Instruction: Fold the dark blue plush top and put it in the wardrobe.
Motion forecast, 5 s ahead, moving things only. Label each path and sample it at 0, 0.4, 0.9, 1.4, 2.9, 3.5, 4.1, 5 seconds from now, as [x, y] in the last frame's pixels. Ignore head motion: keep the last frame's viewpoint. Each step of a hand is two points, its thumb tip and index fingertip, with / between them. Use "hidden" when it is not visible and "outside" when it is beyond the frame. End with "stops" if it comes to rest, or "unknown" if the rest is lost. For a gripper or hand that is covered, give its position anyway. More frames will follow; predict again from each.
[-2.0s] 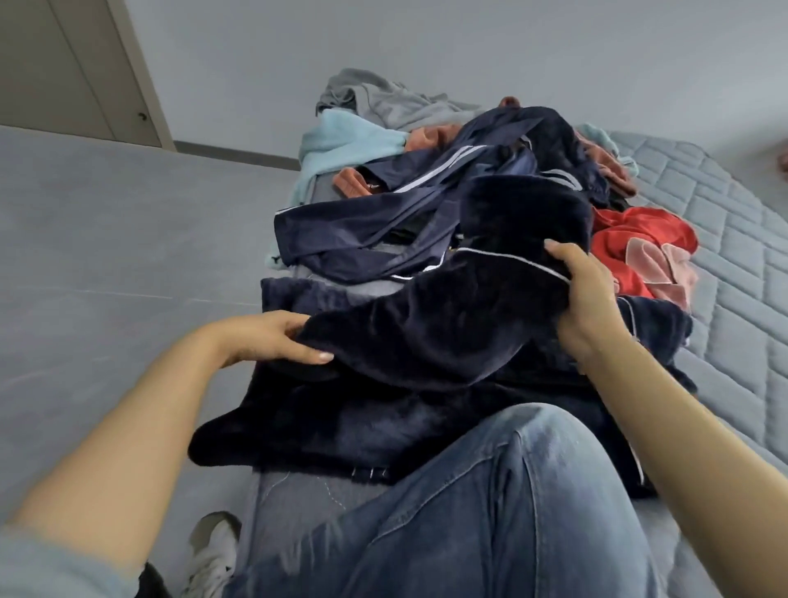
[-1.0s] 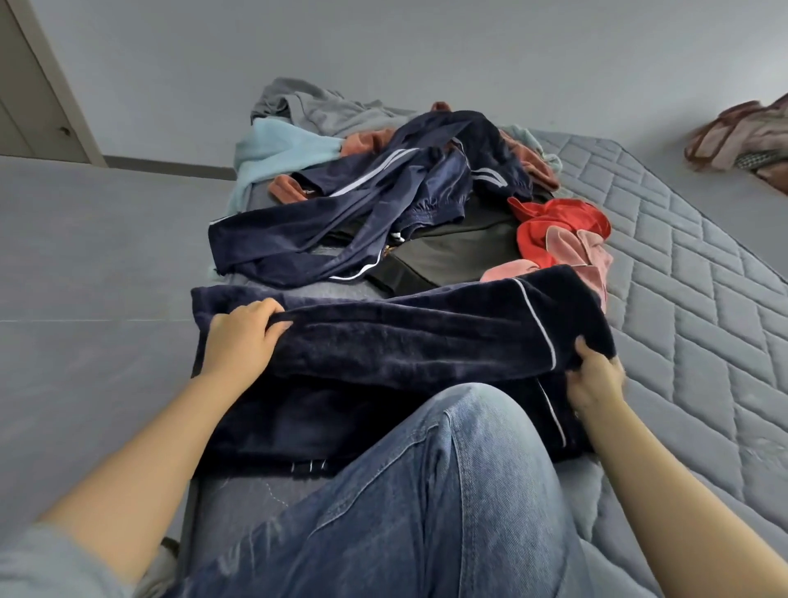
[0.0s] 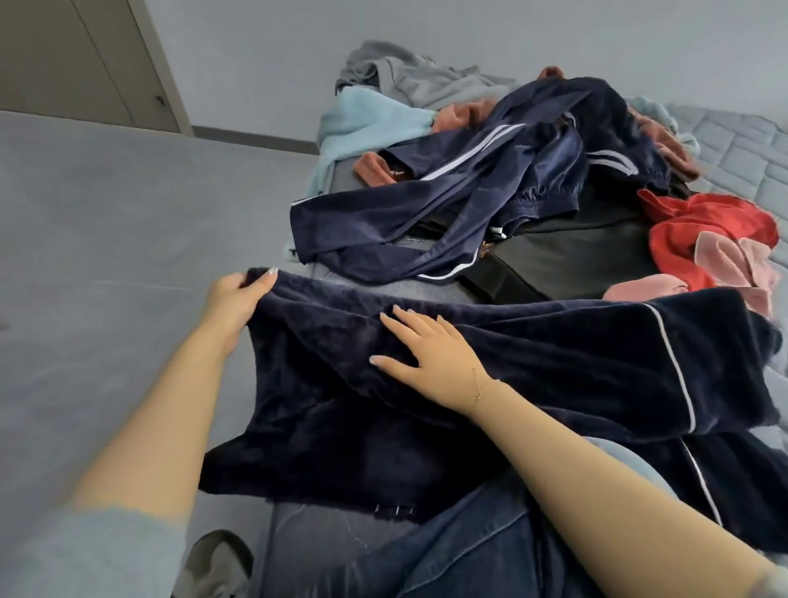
dark blue plush top: [468, 388] [470, 396] [498, 397] [499, 395] [391, 397] [381, 377] [367, 399] [372, 398]
left hand: [280, 273]/[283, 283] [387, 296]/[382, 281] [476, 360]/[466, 312] [510, 427]/[487, 345] [278, 329]/[329, 343] [330, 324]/[301, 302] [253, 424]/[241, 438] [320, 279]/[316, 258]
right hand: [375, 358]/[382, 313] [477, 324]/[462, 301] [649, 339]/[660, 298] [727, 391]/[713, 407] [314, 369]/[331, 354] [410, 351]/[419, 286] [363, 428]/[372, 327] [485, 282]/[469, 274]

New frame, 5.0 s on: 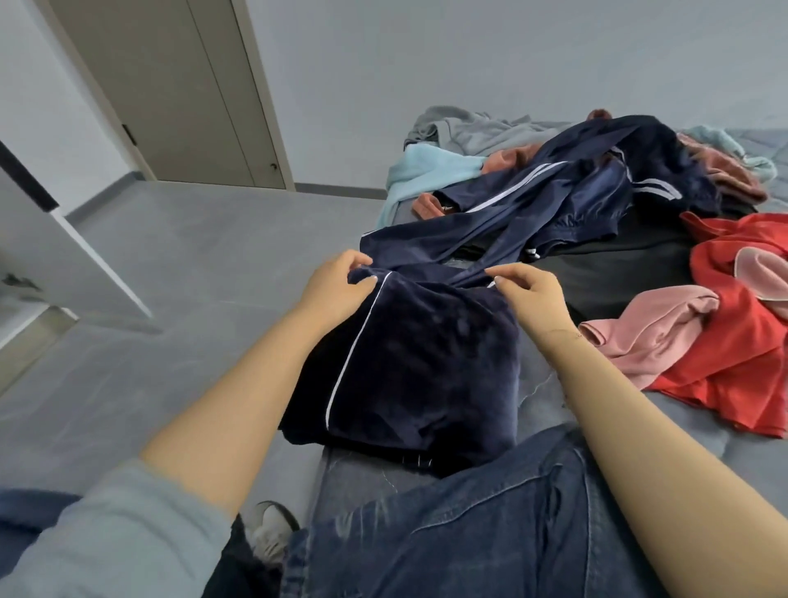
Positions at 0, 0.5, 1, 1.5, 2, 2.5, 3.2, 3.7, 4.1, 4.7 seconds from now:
dark blue plush top: [406, 367] [402, 379] [401, 378] [402, 377] [404, 367] [391, 313] [413, 362] [422, 361] [421, 365] [421, 370]
left hand: [372, 277]/[370, 263] [384, 290]/[368, 296] [369, 262]/[370, 256] [363, 316]/[355, 292] [339, 362]/[335, 385] [326, 248]/[334, 259] [346, 348]/[336, 353] [351, 341]/[342, 344] [356, 292]/[356, 311] [346, 306]/[350, 330]
right hand: [499, 282]/[485, 276] [470, 290]/[469, 299] [476, 279]/[472, 277] [416, 315]/[427, 297] [322, 476]/[351, 371] [380, 304]/[398, 265] [497, 317]/[495, 330] [497, 346]/[515, 351] [472, 295]/[472, 306] [473, 297]/[493, 314]

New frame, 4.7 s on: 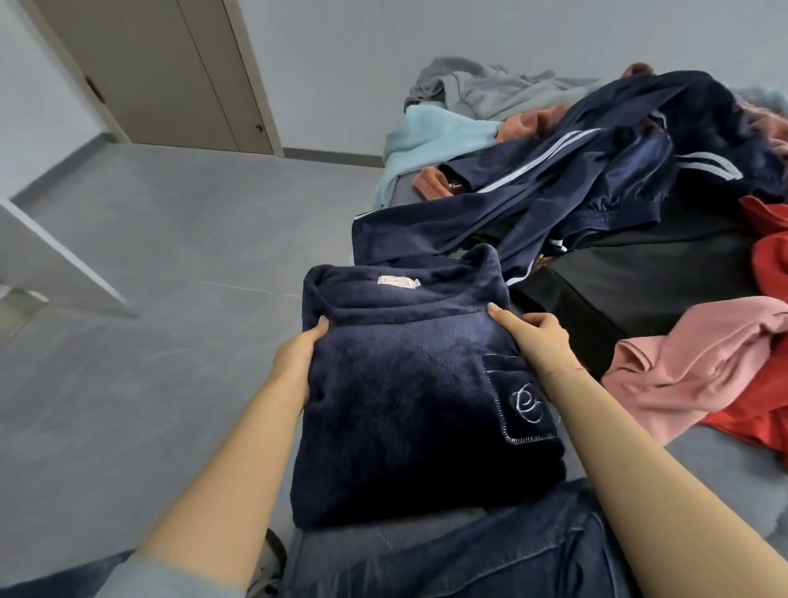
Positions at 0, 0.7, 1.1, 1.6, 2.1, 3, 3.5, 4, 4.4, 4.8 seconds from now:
dark blue plush top: [421, 392] [374, 372] outside outside hidden hidden hidden hidden hidden hidden
left hand: [330, 314]/[336, 340] [240, 276]/[272, 269] unknown
right hand: [486, 305]/[508, 323] [414, 271]/[429, 256] outside unknown

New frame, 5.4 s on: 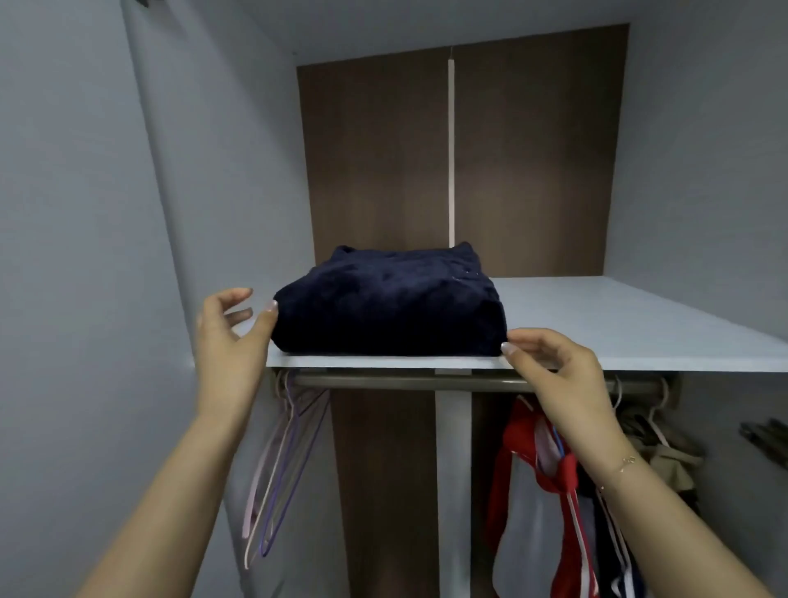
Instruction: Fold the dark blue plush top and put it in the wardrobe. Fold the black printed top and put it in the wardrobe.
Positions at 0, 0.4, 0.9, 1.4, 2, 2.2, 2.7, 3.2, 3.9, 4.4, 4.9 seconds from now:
left hand: [272, 297]/[252, 289] [413, 469]/[435, 439] unknown
right hand: [504, 346]/[501, 337] [555, 518]/[538, 485] unknown

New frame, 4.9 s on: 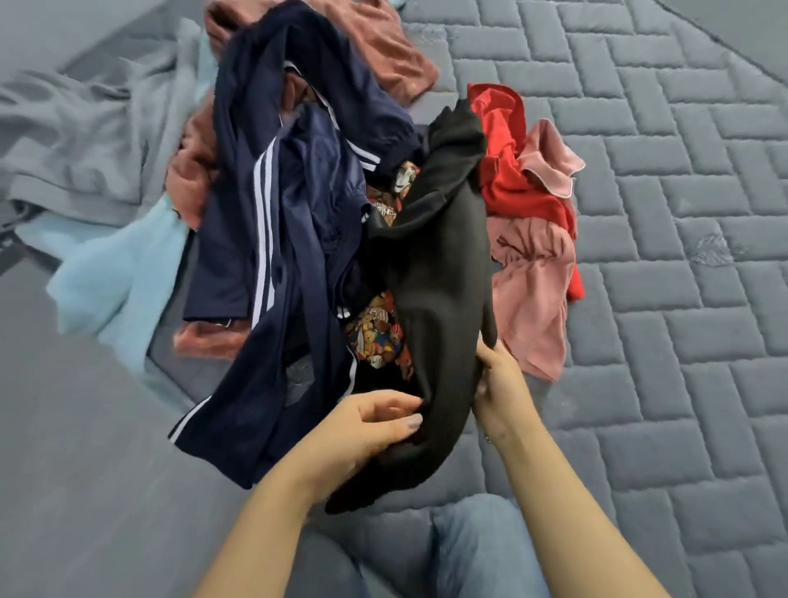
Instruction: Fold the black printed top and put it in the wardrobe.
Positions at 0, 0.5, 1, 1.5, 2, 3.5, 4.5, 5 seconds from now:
black printed top: [431, 308] [490, 423] [650, 567] outside [692, 532] [741, 573] hidden hidden
left hand: [421, 421]/[428, 407] [432, 349]/[434, 354] [616, 517]/[608, 502] outside [625, 550]/[621, 534] [675, 476]/[645, 480] unknown
right hand: [466, 332]/[457, 315] [567, 533]/[546, 503] outside outside [753, 550]/[741, 515] outside unknown

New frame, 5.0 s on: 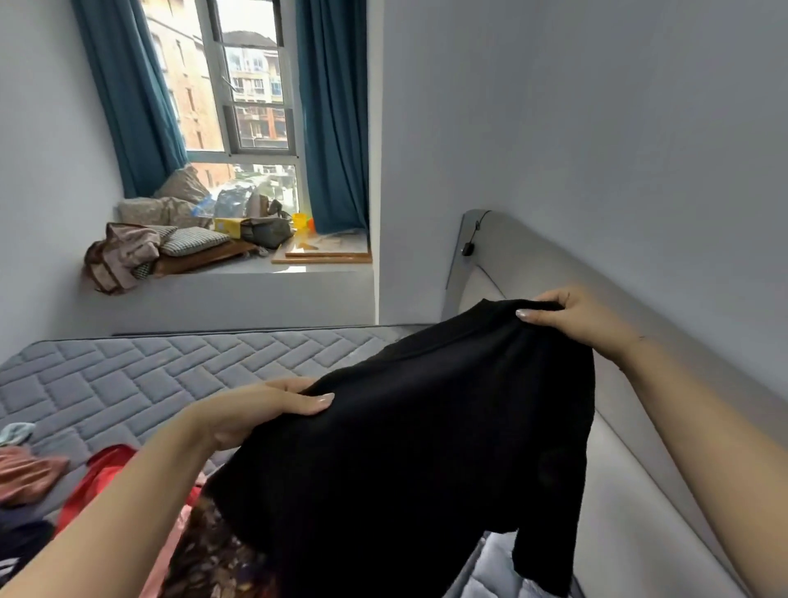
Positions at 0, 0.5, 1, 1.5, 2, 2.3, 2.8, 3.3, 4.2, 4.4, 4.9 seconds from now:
black printed top: [419, 456] [396, 466] [340, 558] [331, 565] [352, 565] outside outside outside outside outside outside
left hand: [337, 402]/[346, 403] [305, 478]/[318, 477] outside outside outside outside outside outside [359, 593]/[350, 563] [350, 574]/[345, 570] [264, 464]/[245, 452]
right hand: [515, 315]/[518, 325] [319, 311]/[323, 311] outside outside [441, 582]/[440, 588] outside outside outside [441, 582]/[445, 545] [433, 558]/[437, 553] [366, 498]/[359, 492]

